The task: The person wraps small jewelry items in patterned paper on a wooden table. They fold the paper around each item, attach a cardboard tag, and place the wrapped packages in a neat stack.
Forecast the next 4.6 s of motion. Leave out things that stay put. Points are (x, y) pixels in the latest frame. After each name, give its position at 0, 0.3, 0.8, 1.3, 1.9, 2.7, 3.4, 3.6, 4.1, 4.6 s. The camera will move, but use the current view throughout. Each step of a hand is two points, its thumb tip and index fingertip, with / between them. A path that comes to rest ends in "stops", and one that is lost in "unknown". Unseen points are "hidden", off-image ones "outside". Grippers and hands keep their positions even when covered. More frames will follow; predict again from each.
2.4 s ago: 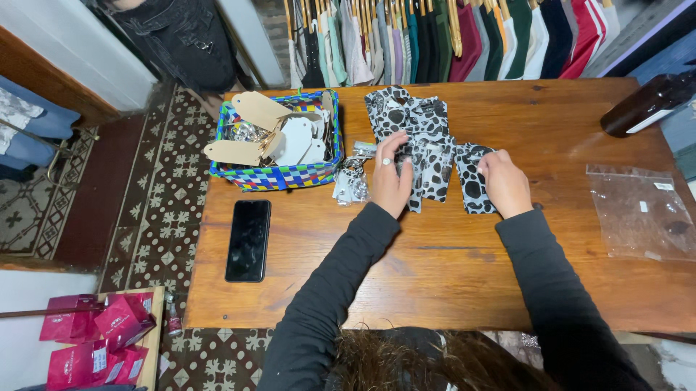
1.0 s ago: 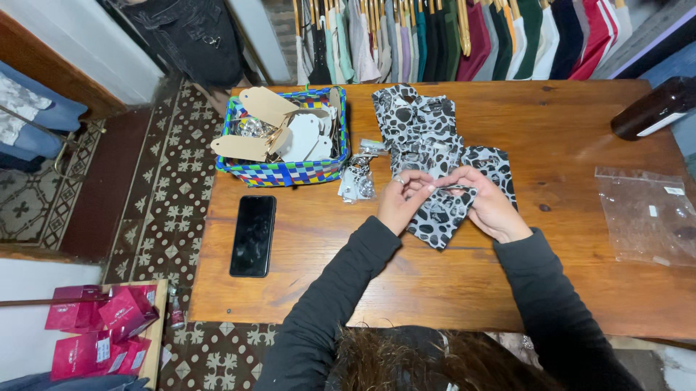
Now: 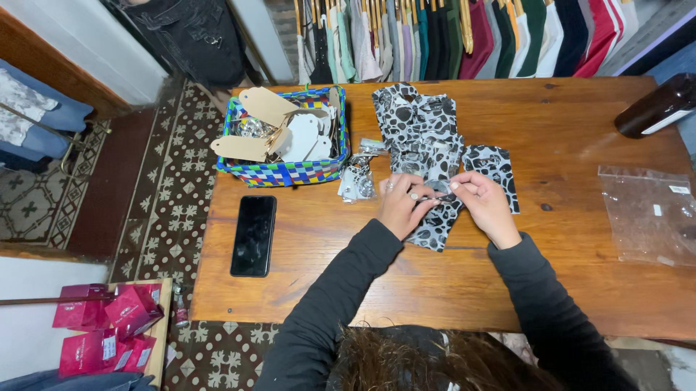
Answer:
black and white patterned bag: (435, 222) (434, 221) (439, 238) (436, 239) (436, 221) (431, 204) (431, 205) (429, 198) (422, 111) (408, 105)
small silver jewelry packet: (358, 164) (358, 164) (359, 167) (363, 164) (445, 179) hidden hidden hidden hidden hidden
left hand: (437, 199)/(431, 197) (440, 206)/(440, 205) (429, 199)/(428, 191) (443, 209)/(437, 208) (442, 200)/(443, 192) (434, 190)/(428, 187) (422, 180)/(411, 163) (409, 172)/(396, 158) (418, 184)/(417, 174) (390, 165)/(389, 167)
right hand: (456, 183)/(449, 178) (459, 185)/(455, 174) (367, 173)/(367, 171) (364, 172)/(371, 166) (451, 175)/(447, 170) (444, 197)/(448, 175) (443, 196)/(440, 174) (443, 191)/(438, 177) (426, 100)/(429, 82) (471, 130)/(473, 115)

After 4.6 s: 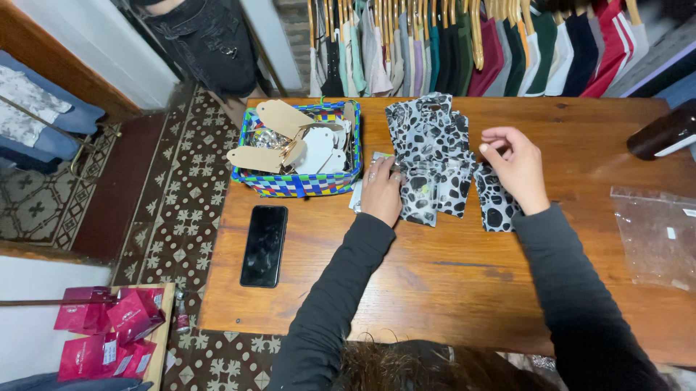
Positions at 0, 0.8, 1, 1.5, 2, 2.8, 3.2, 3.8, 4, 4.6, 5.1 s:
black and white patterned bag: (495, 199) (501, 199) (504, 197) (499, 210) (474, 238) (449, 241) (440, 245) (445, 246) (444, 249) (441, 257) (436, 264)
clear packet of silver hoops: (381, 157) (417, 206) (426, 218) (450, 251) (448, 252) (473, 216) (487, 196) (452, 192) (448, 198) (452, 212) (450, 218)
left hand: (399, 180)/(398, 182) (399, 165)/(406, 158) (413, 180)/(423, 172) (444, 213)/(452, 209) (446, 201)/(448, 199) (446, 210)/(446, 201) (436, 214)/(441, 204) (444, 213)/(441, 207) (440, 207)/(442, 205) (448, 217)/(452, 217) (446, 215)/(451, 215)
right hand: (482, 149)/(485, 134) (506, 170)/(503, 167) (511, 170)/(508, 164) (518, 181)/(511, 176) (459, 203)/(457, 199) (450, 250)/(460, 241) (493, 203)/(496, 199) (467, 195)/(466, 189) (466, 195)/(459, 192) (456, 200)/(455, 213) (453, 204)/(452, 214)

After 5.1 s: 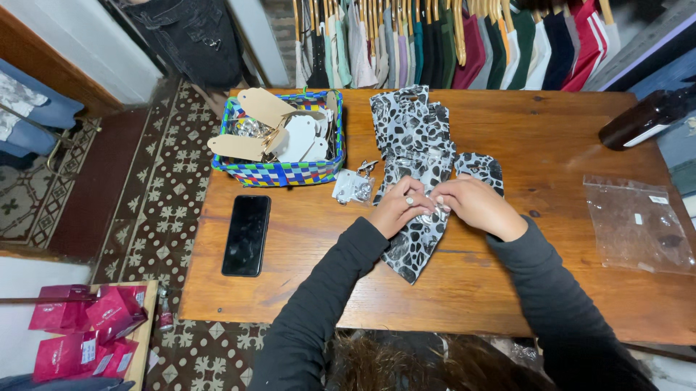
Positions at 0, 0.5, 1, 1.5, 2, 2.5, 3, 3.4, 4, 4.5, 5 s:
black and white patterned bag: (413, 245) (414, 251) (426, 240) (439, 225) (412, 228) (409, 233) (427, 231) (446, 239) (427, 223) (423, 214) (453, 170)
clear packet of silver hoops: (433, 209) (433, 196) (434, 195) (455, 166) (428, 189) (418, 185) (414, 187) hidden hidden hidden hidden
left hand: (429, 207)/(435, 207) (424, 224)/(423, 207) (419, 214)/(418, 213) (421, 211)/(416, 213) (422, 201)/(422, 195) (422, 197)/(417, 190) (423, 198)/(414, 166) (426, 202)/(437, 191) (430, 214)/(437, 190) (420, 204)/(422, 188) (402, 186)/(399, 170)
right hand: (436, 195)/(435, 206) (450, 191)/(440, 190) (443, 192)/(449, 187) (467, 171)/(473, 167) (444, 193)/(440, 173) (436, 193)/(436, 173) (442, 204)/(440, 184) (449, 198)/(441, 181) (451, 206)/(441, 213) (431, 214)/(429, 184) (470, 168)/(463, 162)

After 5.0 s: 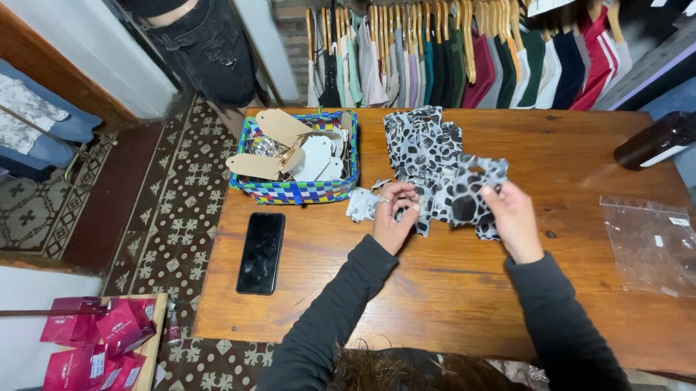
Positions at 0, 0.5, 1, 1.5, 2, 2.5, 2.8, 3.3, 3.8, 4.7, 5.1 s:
black and white patterned bag: (470, 191) (470, 142) stops
black and white patterned bag: (487, 226) (487, 226) (474, 205) (465, 261) (432, 267) (438, 274) (443, 272) (450, 267) (451, 269) (437, 247) (427, 240)
small dark metal jewelry piece: (381, 184) (381, 184) (381, 184) (381, 184) (381, 184) (381, 184) (381, 184) (381, 184) (381, 184) (411, 166) (437, 203)
left hand: (417, 204)/(413, 188) (417, 205)/(420, 199) (421, 207)/(424, 202) (425, 210)/(430, 205) (434, 216)/(439, 214) (450, 231)/(454, 228) (455, 236)/(452, 230) (449, 233)/(443, 240) (447, 238)/(449, 234) (437, 225)/(439, 220) (433, 221)/(434, 215)
right hand: (485, 187)/(477, 180) (478, 143)/(489, 126) (486, 184)/(492, 173) (481, 235)/(478, 219) (475, 224)/(473, 224) (466, 234)/(462, 234) (462, 230)/(459, 229) (459, 232)/(455, 225) (450, 216)/(448, 215) (418, 165)/(417, 165) (444, 205)/(442, 201)

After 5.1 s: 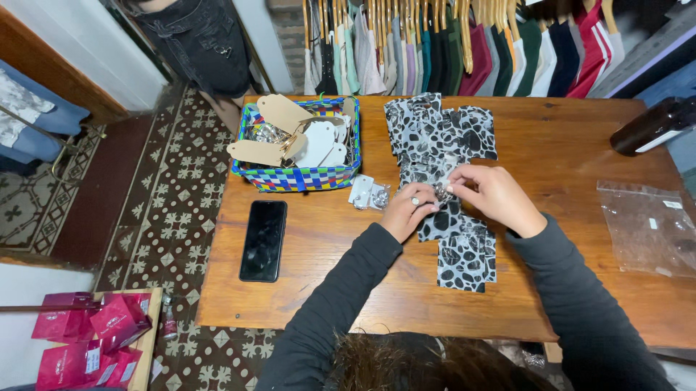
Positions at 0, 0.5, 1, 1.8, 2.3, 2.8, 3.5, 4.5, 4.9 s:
black and white patterned bag: (439, 217) (425, 237) (421, 241) (414, 218) (489, 167) (469, 142) stops
black and white patterned bag: (462, 264) (462, 264) (462, 264) (462, 264) (462, 264) (462, 264) (461, 250) (441, 262) (433, 242)
clear packet of carded earrings: (377, 195) (377, 195) (377, 195) (377, 195) (377, 195) (377, 195) (377, 195) (381, 190) (450, 188)
left hand: (437, 206)/(438, 200) (437, 205)/(436, 202) (432, 200)/(429, 199) (426, 193)/(423, 194) (414, 187)/(412, 178) (424, 198)/(430, 196) (453, 227)/(453, 208) (445, 223)/(440, 228) (436, 207)/(435, 205)
right hand: (449, 188)/(447, 185) (450, 195)/(455, 197) (447, 199)/(451, 198) (435, 225)/(451, 207) (520, 143)/(520, 134) (494, 144)/(498, 126) (457, 218)/(460, 216) (385, 192)/(380, 172) (465, 188)/(466, 168)

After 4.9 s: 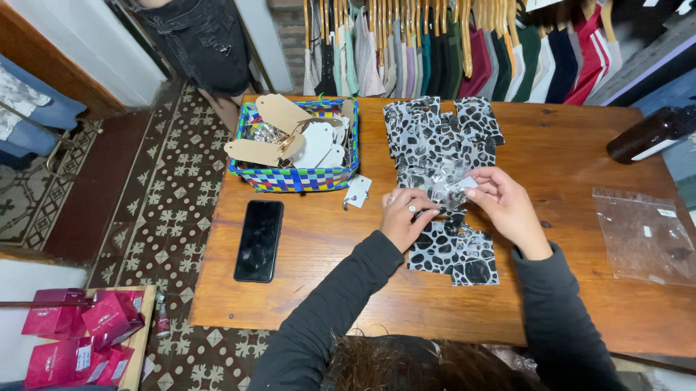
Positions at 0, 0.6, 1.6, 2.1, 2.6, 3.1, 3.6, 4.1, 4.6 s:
black and white patterned bag: (434, 245) (435, 245) (458, 245) (435, 241) (423, 237) (444, 218) (492, 171) stops
black and white patterned bag: (474, 258) (474, 258) (474, 258) (474, 258) (474, 258) (474, 258) (474, 258) (474, 258) (474, 227)
clear packet of carded earrings: (451, 191) (441, 219) (450, 223) (454, 205) hidden hidden hidden hidden hidden
white earring card: (357, 191) (357, 191) (357, 191) (357, 191) (357, 191) (357, 191) (357, 191) (392, 202) (426, 212)
left hand: (437, 210)/(435, 207) (435, 208)/(435, 205) (439, 219)/(436, 213) (439, 217)/(440, 212) (435, 207)/(437, 207) (434, 205)/(431, 204) (401, 184)/(402, 182) (368, 199)/(372, 183) (415, 218)/(426, 212)
right hand: (466, 192)/(467, 172) (452, 219)/(451, 219) (465, 220)/(458, 216) (465, 200)/(465, 191) (450, 213)/(441, 210) (442, 233)/(451, 190) (501, 162)/(509, 137) (477, 241)/(475, 224) (486, 228)/(498, 224)

